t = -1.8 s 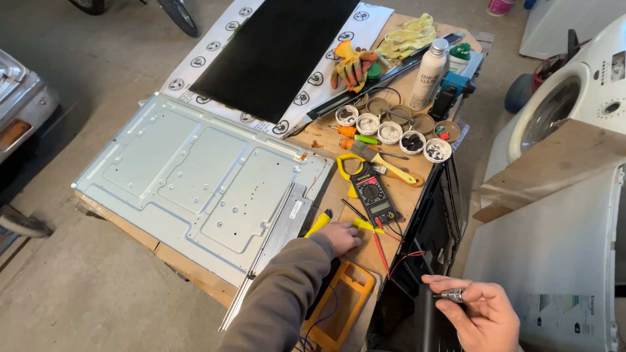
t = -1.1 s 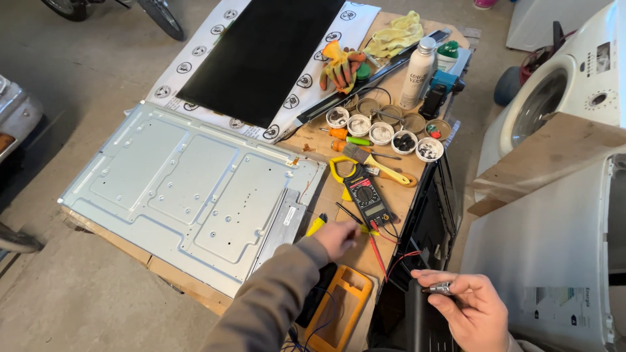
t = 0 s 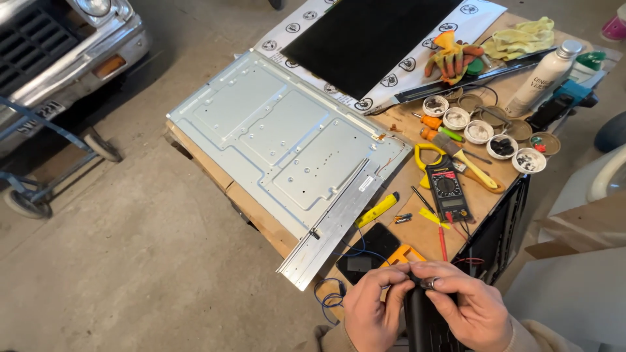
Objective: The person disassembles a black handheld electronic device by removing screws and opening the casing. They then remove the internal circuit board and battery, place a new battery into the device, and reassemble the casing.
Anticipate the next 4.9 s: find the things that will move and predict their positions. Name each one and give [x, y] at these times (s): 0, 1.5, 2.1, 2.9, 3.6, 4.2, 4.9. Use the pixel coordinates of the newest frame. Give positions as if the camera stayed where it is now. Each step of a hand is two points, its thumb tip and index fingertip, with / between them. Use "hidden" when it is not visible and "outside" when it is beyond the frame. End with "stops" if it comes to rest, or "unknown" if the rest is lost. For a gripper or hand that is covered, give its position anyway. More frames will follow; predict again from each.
black handheld multimeter body: [426, 319] [440, 327] [442, 327] [444, 327] [440, 325] [429, 314] [436, 301]
stubby screwdriver with chrome collar: [430, 284] [425, 267] [428, 269] [430, 274] [431, 274] [427, 258] [426, 244]
thin metal pick tool: [386, 286] hidden hidden hidden [385, 296] [398, 278] [406, 261]
left hand: [407, 279]/[400, 274] [419, 272]/[422, 258] [417, 266]/[419, 252] [413, 270]/[408, 267] [410, 286]/[399, 290] [403, 279]/[393, 285] [410, 263]/[402, 262]
right hand: [434, 293]/[437, 282] [428, 278]/[431, 263] [432, 281]/[436, 268] [435, 282]/[440, 271] [432, 286]/[438, 273] [430, 269]/[432, 254] [432, 252]/[435, 242]

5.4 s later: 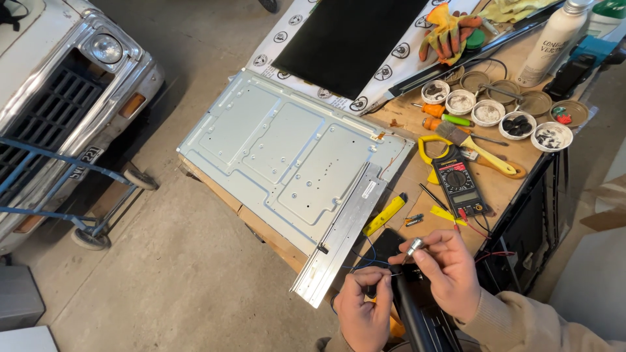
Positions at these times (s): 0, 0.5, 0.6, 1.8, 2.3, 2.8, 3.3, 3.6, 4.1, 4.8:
black handheld multimeter body: [424, 315] [415, 306] [416, 305] [358, 297] [344, 313] [335, 342] [379, 334] [376, 331] [390, 304] [392, 299]
stubby screwdriver with chrome collar: [415, 246] [396, 247] [390, 246] hidden hidden hidden hidden hidden hidden hidden
thin metal pick tool: [388, 276] [378, 271] [381, 265] hidden hidden hidden hidden hidden hidden hidden
left hand: [386, 278]/[377, 280] [385, 263]/[377, 266] [390, 257]/[382, 259] [332, 285]/[341, 282] [300, 271]/[308, 274] [283, 299]/[292, 297] [318, 282]/[322, 278] [321, 277]/[328, 257] outside/[329, 341] outside
right hand: [421, 254]/[424, 243] [404, 244]/[397, 239] [400, 243]/[392, 239] [355, 254]/[352, 248] [375, 275]/[369, 273] [360, 331]/[347, 302] [391, 316]/[377, 288] [386, 321]/[381, 285] [402, 274]/[391, 253] [404, 269]/[393, 249]

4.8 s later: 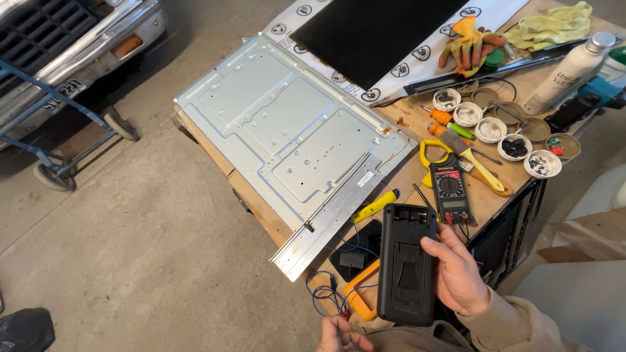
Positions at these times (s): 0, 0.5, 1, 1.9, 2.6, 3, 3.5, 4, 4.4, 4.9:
black handheld multimeter body: [408, 265] [410, 266] [384, 297] [352, 304] [358, 307] [357, 308] [356, 306] [359, 306] [361, 307] [364, 303]
right hand: [427, 239]/[416, 221] [427, 241]/[414, 220] [396, 266]/[383, 248] outside/[420, 351] outside outside outside outside outside outside

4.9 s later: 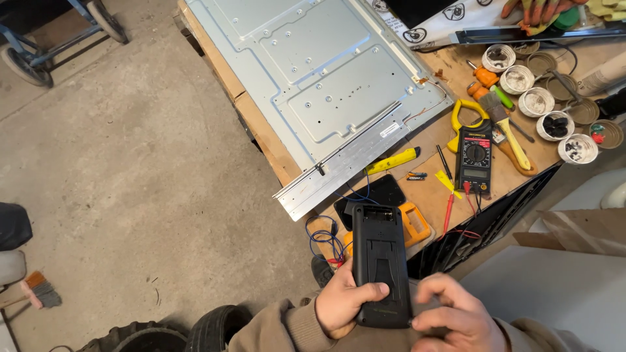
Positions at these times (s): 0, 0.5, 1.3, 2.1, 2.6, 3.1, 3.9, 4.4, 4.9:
black handheld multimeter body: [381, 266] [382, 268] [383, 268] [382, 268] [379, 263] [371, 267] [356, 278] stops
stubby screwdriver with chrome collar: hidden [414, 328] [418, 315] [419, 312] [421, 314] [418, 323] [415, 325] [416, 323] [408, 336]
left hand: [384, 288]/[387, 256] [386, 291]/[390, 257] [388, 290]/[396, 259] [386, 288]/[392, 256] [373, 290]/[391, 254] [346, 286]/[399, 255] [340, 302]/[392, 273] [341, 318]/[395, 282] [342, 318]/[391, 281]
right hand: [425, 342]/[423, 327] [425, 345]/[420, 332] [424, 339]/[429, 322] [424, 328]/[427, 316] [427, 330]/[427, 317] [420, 340]/[418, 326] [423, 340]/[429, 327] [426, 346]/[429, 328] [417, 346]/[421, 326]

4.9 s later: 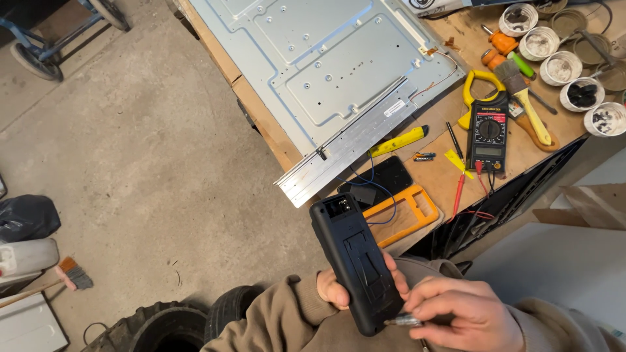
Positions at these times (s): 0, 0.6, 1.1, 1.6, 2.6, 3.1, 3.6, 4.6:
stubby screwdriver with chrome collar: [409, 320] [399, 332] [399, 334] [394, 338] [397, 338] [401, 337] [401, 339] hidden
left hand: [340, 302]/[393, 264] [344, 296]/[393, 265] [349, 301]/[394, 266] stops
right hand: [418, 330]/[421, 311] [402, 349]/[409, 322] [403, 350]/[411, 322] outside/[408, 342] outside/[409, 348] [408, 349]/[404, 322] [411, 351]/[408, 334] outside/[392, 340]

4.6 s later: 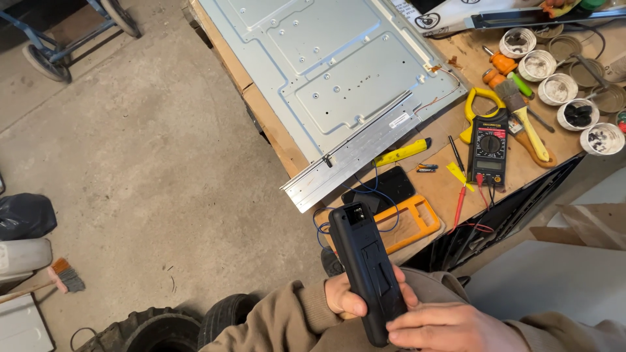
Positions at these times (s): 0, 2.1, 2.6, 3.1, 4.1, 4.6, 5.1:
black handheld multimeter body: [368, 274] hidden hidden hidden [361, 266] [356, 231] [365, 190]
stubby screwdriver with chrome collar: hidden hidden hidden [431, 317] [413, 310] [423, 251] [411, 216]

